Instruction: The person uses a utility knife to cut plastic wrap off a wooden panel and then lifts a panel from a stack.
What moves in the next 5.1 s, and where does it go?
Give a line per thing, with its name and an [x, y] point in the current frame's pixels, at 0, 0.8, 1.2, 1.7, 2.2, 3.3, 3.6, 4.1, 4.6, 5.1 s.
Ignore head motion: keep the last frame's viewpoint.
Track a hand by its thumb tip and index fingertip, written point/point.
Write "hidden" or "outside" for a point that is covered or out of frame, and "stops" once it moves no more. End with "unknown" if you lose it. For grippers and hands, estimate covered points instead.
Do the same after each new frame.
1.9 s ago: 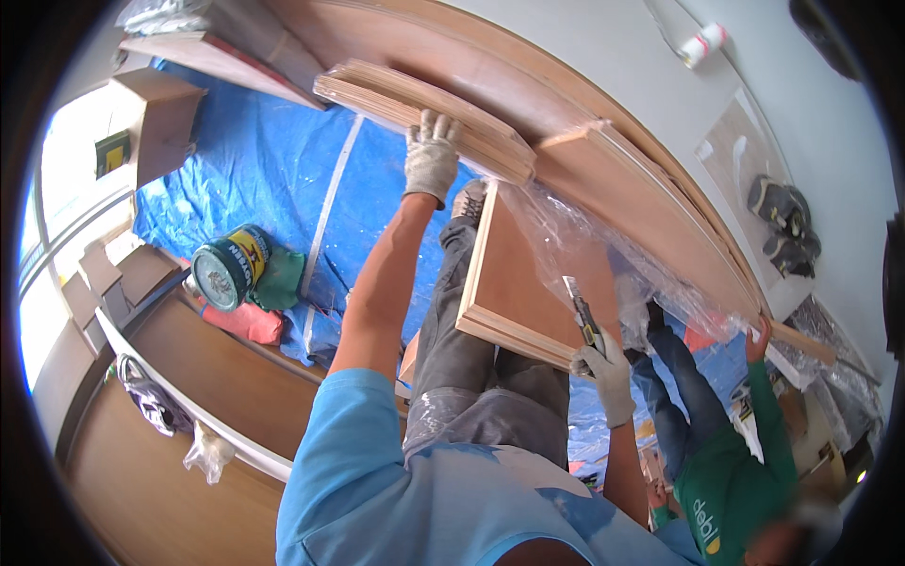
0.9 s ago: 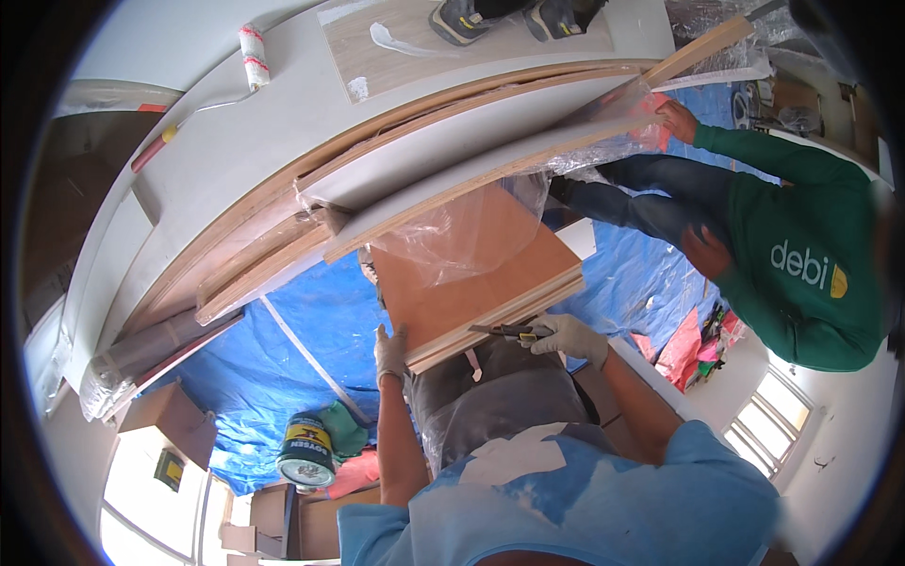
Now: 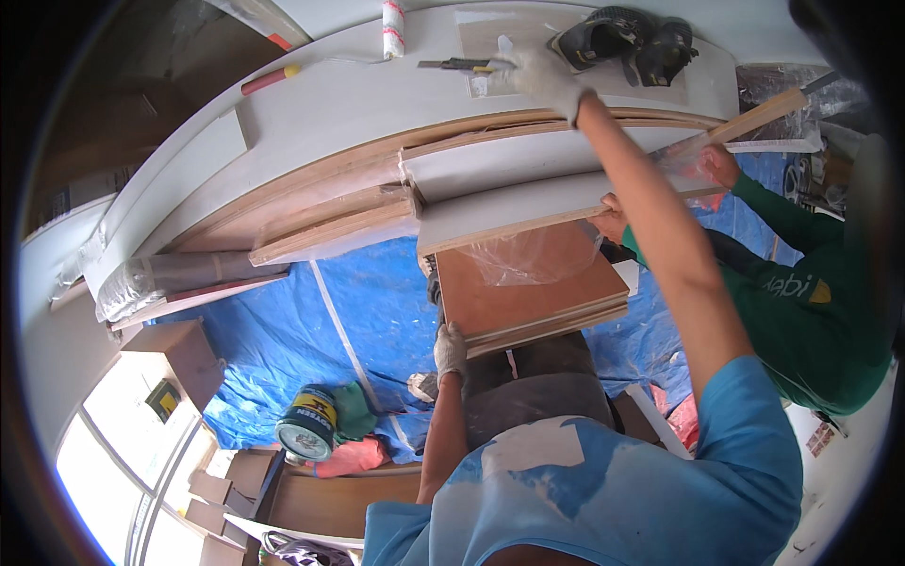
utility knife: [467, 65] [479, 47] stops
stack of square wooden panels: [526, 290] [519, 308] stops
pair of long wooden panels: [544, 184] [570, 213] [562, 210] [566, 221] [564, 242] [564, 242] [544, 243] [550, 231] [549, 218] [557, 228]
clear plastic wrap: [530, 255] [530, 255] [530, 255] [530, 255] [483, 232] [478, 169] stops
left hand: [453, 323]/[445, 326] [442, 291]/[417, 263] [468, 274]/[470, 239] [457, 265]/[452, 240] [447, 291]/[419, 268] [383, 259]/[388, 256] [434, 290]/[438, 294] [438, 273]/[446, 278] [439, 254]/[448, 260] [467, 264]/[468, 268]
right hand: [486, 85]/[493, 61] [517, 275]/[514, 242] [544, 249]/[557, 212] [567, 209]/[578, 175] [493, 210]/[477, 189] [477, 159]/[475, 168] [504, 169]/[507, 149] [481, 307]/[458, 278] [477, 279]/[461, 248] [508, 280]/[493, 257]

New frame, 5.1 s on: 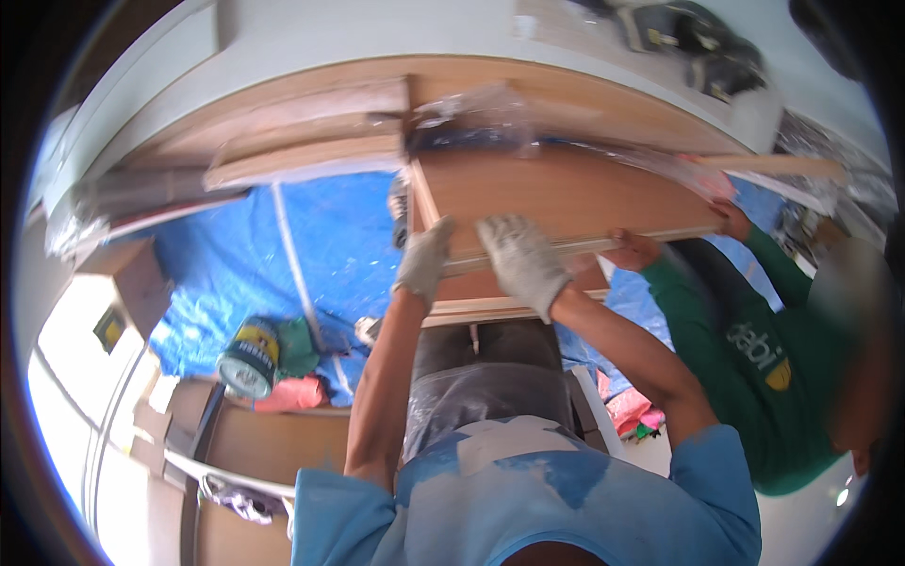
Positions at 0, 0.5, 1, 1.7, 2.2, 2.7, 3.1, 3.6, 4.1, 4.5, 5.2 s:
stack of square wooden panels: [488, 294] [488, 294] [488, 294] [488, 294] [488, 294] [488, 294] [488, 294] [531, 247] [495, 250] [508, 245] [576, 250]
pair of long wooden panels: [559, 205] [564, 215] [556, 203] [723, 317] stops
clear plastic wrap: [474, 120] [474, 120] [474, 120] [474, 120] [513, 160] [484, 181] [504, 183] [504, 183] [487, 171] [463, 176] [463, 176]
left hand: [450, 223]/[450, 226] [428, 224]/[433, 232] [395, 221]/[415, 227] [436, 215]/[438, 221] [508, 156]/[499, 114] [438, 177]/[426, 160] [356, 264]/[338, 241] [421, 279]/[398, 270] [426, 279]/[423, 278] [415, 264]/[417, 268] [478, 247]/[473, 252]
right hand: [496, 253]/[485, 223] [472, 258]/[470, 236] [470, 270]/[468, 229] [485, 381]/[474, 366] [508, 362]/[497, 339] [607, 247]/[629, 239] [597, 218]/[593, 213] [598, 277]/[601, 264] [537, 176]/[543, 162] [581, 249]/[573, 262] [638, 242]/[625, 243]

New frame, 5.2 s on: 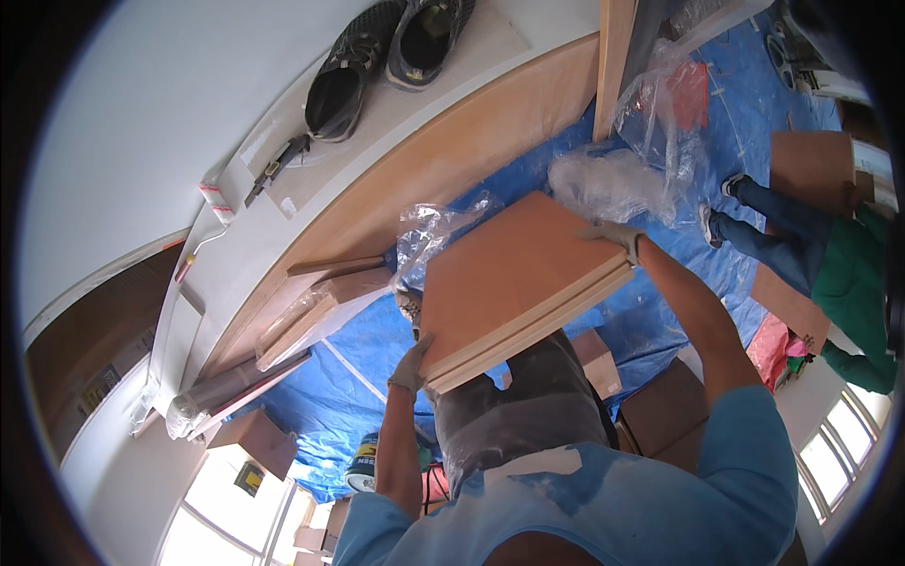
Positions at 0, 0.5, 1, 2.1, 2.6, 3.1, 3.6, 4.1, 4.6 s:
stack of square wooden panels: [520, 286] [558, 244] [510, 182] [511, 165] stops
plastic-wrapped bundle of wooden panels: [318, 314] [318, 314] [318, 314] [318, 314] [333, 310] [341, 334] [350, 350] [357, 347] [366, 349]
left hand: [430, 334]/[440, 336] [465, 277]/[472, 286] [402, 207]/[415, 210] [292, 355]/[291, 377] [267, 341]/[273, 339] [283, 371]/[283, 365] [301, 392]/[305, 391] [293, 385]/[305, 385] [301, 378]/[311, 375]
right hand: [581, 234]/[580, 239] [625, 191]/[621, 201] [616, 102]/[604, 115] [584, 290]/[584, 287] [540, 428]/[545, 429] [399, 312]/[403, 305] [375, 328]/[385, 330] [391, 328]/[395, 330] [379, 303]/[382, 315]

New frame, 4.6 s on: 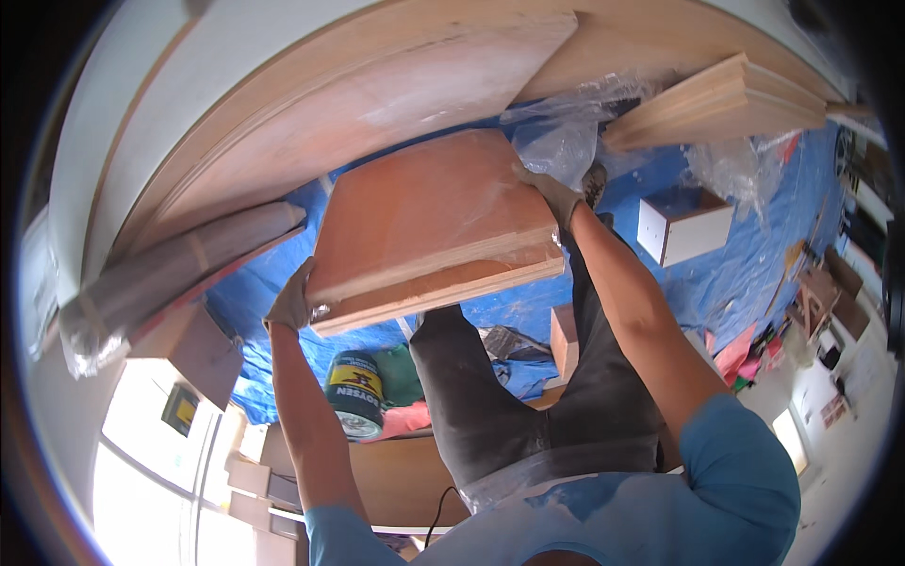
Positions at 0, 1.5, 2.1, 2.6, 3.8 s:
plastic-wrapped bundle of wooden panels: [431, 233] [546, 241] [538, 250] [533, 252] [513, 102]
left hand: [310, 261]/[323, 260] [541, 305]/[481, 306] [422, 220]/[423, 232] [422, 249]/[433, 242] [382, 163]/[379, 154]
right hand: [518, 168]/[505, 188] [660, 235]/[636, 229] [636, 261]/[622, 255] [640, 235]/[623, 234] [726, 148]/[706, 140]

